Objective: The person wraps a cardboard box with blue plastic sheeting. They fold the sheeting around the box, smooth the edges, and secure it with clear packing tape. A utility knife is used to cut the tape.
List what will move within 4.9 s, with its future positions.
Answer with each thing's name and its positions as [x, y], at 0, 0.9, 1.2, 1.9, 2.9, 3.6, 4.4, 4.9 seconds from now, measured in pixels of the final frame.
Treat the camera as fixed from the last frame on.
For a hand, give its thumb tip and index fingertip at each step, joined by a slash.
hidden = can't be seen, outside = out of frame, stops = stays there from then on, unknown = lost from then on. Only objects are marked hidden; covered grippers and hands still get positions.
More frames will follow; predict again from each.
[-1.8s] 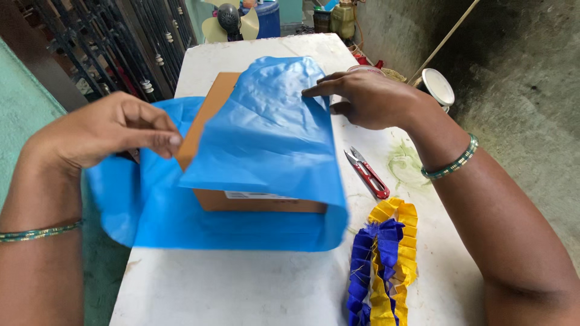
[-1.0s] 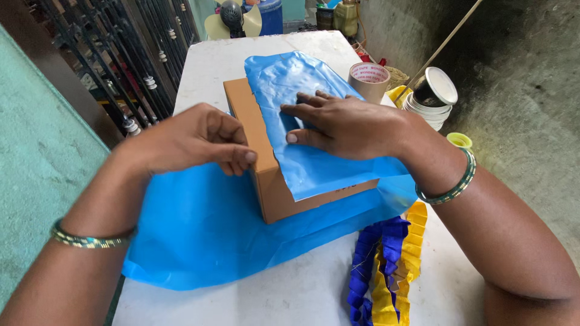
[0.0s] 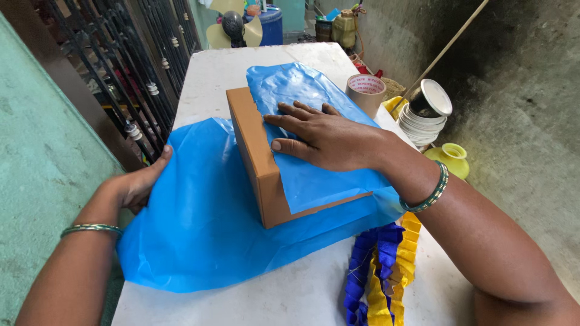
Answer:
brown cardboard box: [295, 156] [295, 156] [295, 156] [295, 156] [295, 156] [300, 152] [272, 178] hidden
blue plastic sheet: [254, 186] [254, 186] [251, 185] [260, 177] [250, 166] [252, 154] [236, 180] [264, 169]
left hand: [173, 147]/[171, 166] [165, 157]/[155, 163] [180, 120]/[174, 129] [219, 173]/[181, 153] [124, 49]/[119, 29] [116, 32]/[122, 56] [208, 53]/[204, 65] [238, 63]/[235, 49]

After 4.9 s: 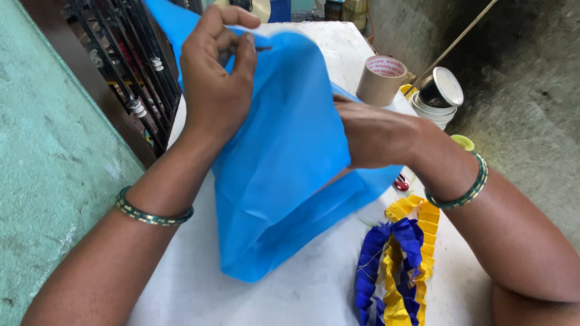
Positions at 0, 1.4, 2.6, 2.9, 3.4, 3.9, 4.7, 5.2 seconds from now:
blue plastic sheet: [276, 154] [287, 142] [284, 205] [271, 203] [275, 200] [270, 194] [267, 204] [267, 204]
left hand: [256, 39]/[254, 23] [188, 75]/[202, 97] [264, 227]/[265, 190] [246, 111]/[236, 76] [272, 131]/[257, 83] [224, 105]/[184, 115] [205, 84]/[200, 90] [256, 207]/[240, 144]
right hand: [321, 171]/[296, 146] [339, 122]/[315, 94] [336, 104]/[336, 85] [338, 99]/[337, 78] [338, 133]/[342, 98] [362, 101]/[375, 101] [348, 101]/[347, 61] [370, 110]/[357, 75]

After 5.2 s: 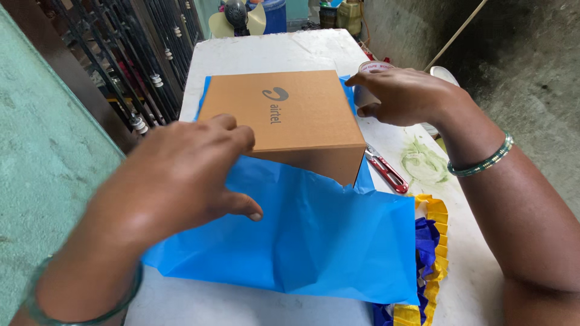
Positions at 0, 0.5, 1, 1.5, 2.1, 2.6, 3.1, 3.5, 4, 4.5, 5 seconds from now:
blue plastic sheet: [285, 226] [266, 209] [268, 114] [251, 131] [262, 140] [267, 140] [268, 143] [269, 141] [266, 145] [266, 144] [256, 146]
left hand: [252, 217]/[233, 155] [188, 130]/[196, 112] [157, 46]/[166, 44] [136, 47]/[119, 41] [271, 141]/[256, 98] unknown
right hand: [362, 113]/[347, 79] [354, 95]/[344, 65] [343, 86]/[330, 60] [325, 90]/[337, 91] [323, 86]/[333, 82] [340, 81]/[350, 77] [331, 88]/[340, 80] [355, 67]/[359, 47] [273, 143]/[283, 97] [279, 143]/[288, 99] [290, 132]/[289, 94]

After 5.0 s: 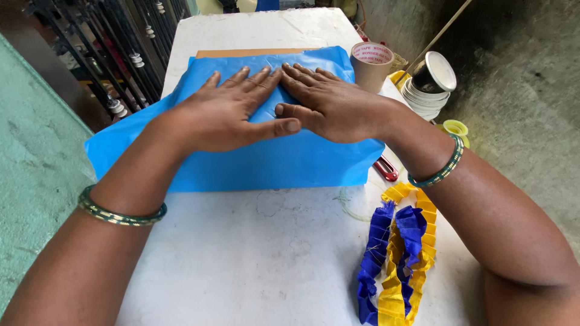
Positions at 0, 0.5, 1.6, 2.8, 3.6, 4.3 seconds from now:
left hand: [292, 138]/[272, 73] [282, 125]/[266, 75] [284, 122]/[267, 76] [284, 119]/[268, 75] [270, 102]/[269, 69] [185, 79]/[153, 65]
right hand: [284, 113]/[284, 73] [315, 74]/[342, 56] [315, 75]/[336, 74] [329, 72]/[337, 67] [264, 115]/[277, 74] [264, 126]/[281, 78]

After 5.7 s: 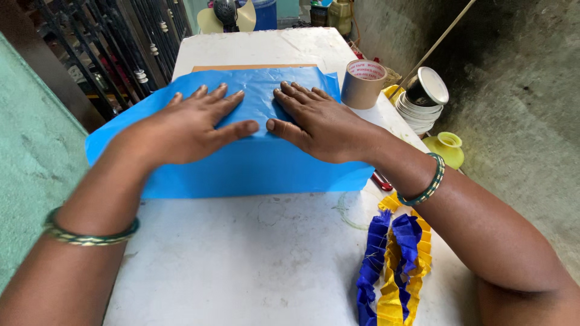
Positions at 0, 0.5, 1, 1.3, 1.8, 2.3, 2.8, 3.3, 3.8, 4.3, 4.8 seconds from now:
brown cardboard box: [256, 118] [256, 118] [251, 119] [264, 124] [256, 147] [240, 157] stops
blue plastic sheet: [240, 134] [236, 134] [233, 134] [247, 136] [260, 159] [255, 171] [256, 170] [250, 170] [252, 169] [252, 170] [266, 161]
roll of brown packing tape: [362, 83] [362, 83] [362, 83] [362, 83] [362, 83] [362, 83] [366, 98] [370, 86] stops
left hand: [246, 120]/[231, 83] [259, 124]/[243, 86] [257, 124]/[246, 86] [247, 117]/[238, 82] [235, 107]/[205, 72] [253, 128]/[235, 86] stops
right hand: [271, 129]/[280, 90] [282, 98]/[289, 66] [279, 89]/[295, 59] [289, 97]/[315, 71] [282, 123]/[310, 96] [301, 103]/[304, 95] [340, 98]/[350, 90] [315, 168]/[310, 151] [320, 185]/[298, 162] [322, 176]/[302, 157] [347, 81]/[336, 62]

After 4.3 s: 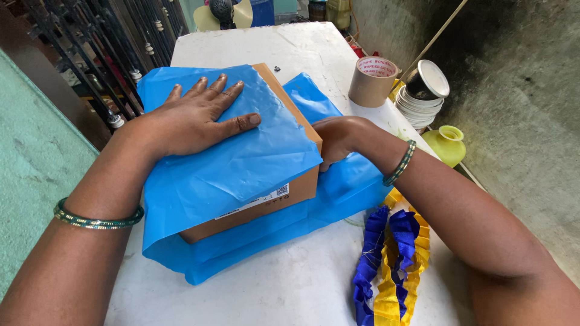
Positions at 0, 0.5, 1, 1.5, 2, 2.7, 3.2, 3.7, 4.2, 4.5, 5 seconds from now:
brown cardboard box: [240, 154] [240, 154] [240, 154] [240, 154] [240, 154] [240, 154] [240, 154] [240, 154] [244, 151] [242, 149] [233, 138]
blue plastic sheet: [254, 168] [267, 158] [248, 156] [241, 156] [237, 156] [238, 159] [243, 140] [271, 152] [272, 148] [272, 145] [246, 137]
left hand: [254, 125]/[236, 87] [255, 124]/[238, 86] [245, 113]/[236, 84] [210, 83]/[211, 85] [184, 99]/[172, 57] [186, 97]/[187, 71] [185, 66]/[172, 46] [190, 69]/[183, 55] [196, 81]/[183, 59] [196, 88]/[178, 69] [176, 102]/[128, 98]
right hand: [323, 172]/[303, 154] [346, 76]/[335, 57] [269, 77]/[257, 61] [245, 118]/[225, 104] [249, 198]/[227, 118] [267, 201]/[212, 131] [325, 105]/[288, 37] unknown

